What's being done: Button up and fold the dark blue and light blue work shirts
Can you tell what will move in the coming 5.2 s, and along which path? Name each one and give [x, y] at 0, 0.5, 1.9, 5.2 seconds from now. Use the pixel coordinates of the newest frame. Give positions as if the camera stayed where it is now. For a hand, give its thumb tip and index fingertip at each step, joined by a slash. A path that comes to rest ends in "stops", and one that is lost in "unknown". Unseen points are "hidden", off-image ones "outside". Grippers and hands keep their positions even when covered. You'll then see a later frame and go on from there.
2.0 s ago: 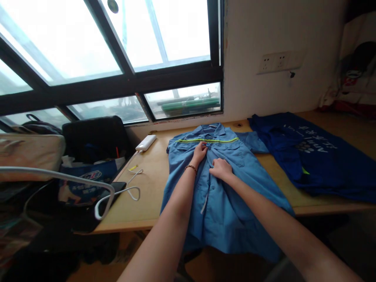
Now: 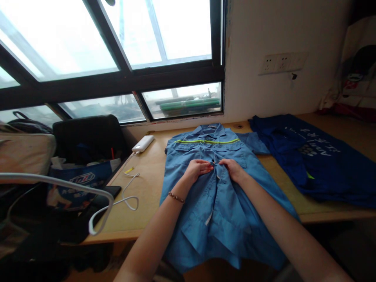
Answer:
light blue work shirt with neon stripe: [217, 186] [216, 186] [218, 185] [213, 161]
right hand: [219, 164]/[217, 164] [213, 165]/[216, 166] [209, 179]/[210, 175] [222, 154]/[219, 151]

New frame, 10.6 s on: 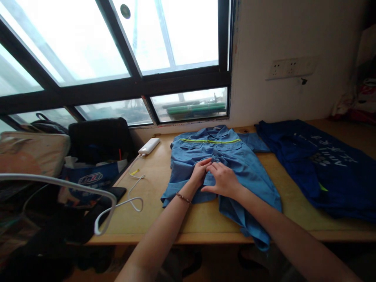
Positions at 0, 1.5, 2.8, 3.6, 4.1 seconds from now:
left hand: [213, 164]/[213, 158] [220, 180]/[218, 178] [214, 164]/[214, 163] [219, 166]/[218, 166] [218, 165]/[216, 166]
right hand: [208, 181]/[210, 171] [232, 156]/[228, 161] [224, 163]/[227, 169] [220, 167]/[222, 170] [219, 171]/[220, 166]

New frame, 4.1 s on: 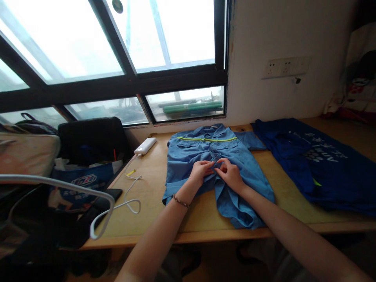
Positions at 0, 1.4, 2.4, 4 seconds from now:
light blue work shirt with neon stripe: [216, 167] [215, 167] [214, 168] [222, 213]
left hand: [215, 163]/[213, 165] [213, 162]/[208, 160] [203, 174]/[200, 165] outside/[179, 248]
right hand: [217, 169]/[217, 164] [215, 166]/[213, 159] [224, 164]/[224, 161] [295, 198]/[280, 187]

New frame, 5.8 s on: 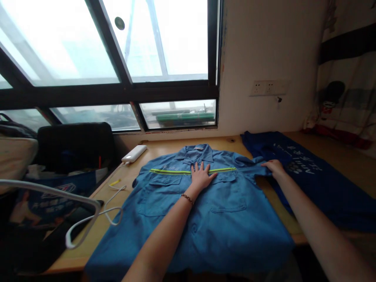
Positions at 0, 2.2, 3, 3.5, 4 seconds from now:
light blue work shirt with neon stripe: [196, 208] [212, 206] stops
left hand: [216, 174]/[210, 165] [139, 160]/[123, 164] unknown

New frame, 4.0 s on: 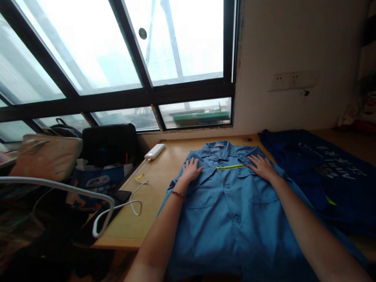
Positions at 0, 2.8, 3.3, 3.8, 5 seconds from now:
light blue work shirt with neon stripe: [231, 204] [230, 188] [230, 212] [228, 205] [229, 190]
left hand: [201, 167]/[197, 160] [184, 136]/[182, 136] [166, 210]/[167, 212] [182, 177]/[182, 181] [174, 201]/[172, 202]
right hand: [249, 166]/[249, 157] [265, 124]/[268, 117] [293, 217]/[288, 214] [260, 174]/[257, 173] unknown

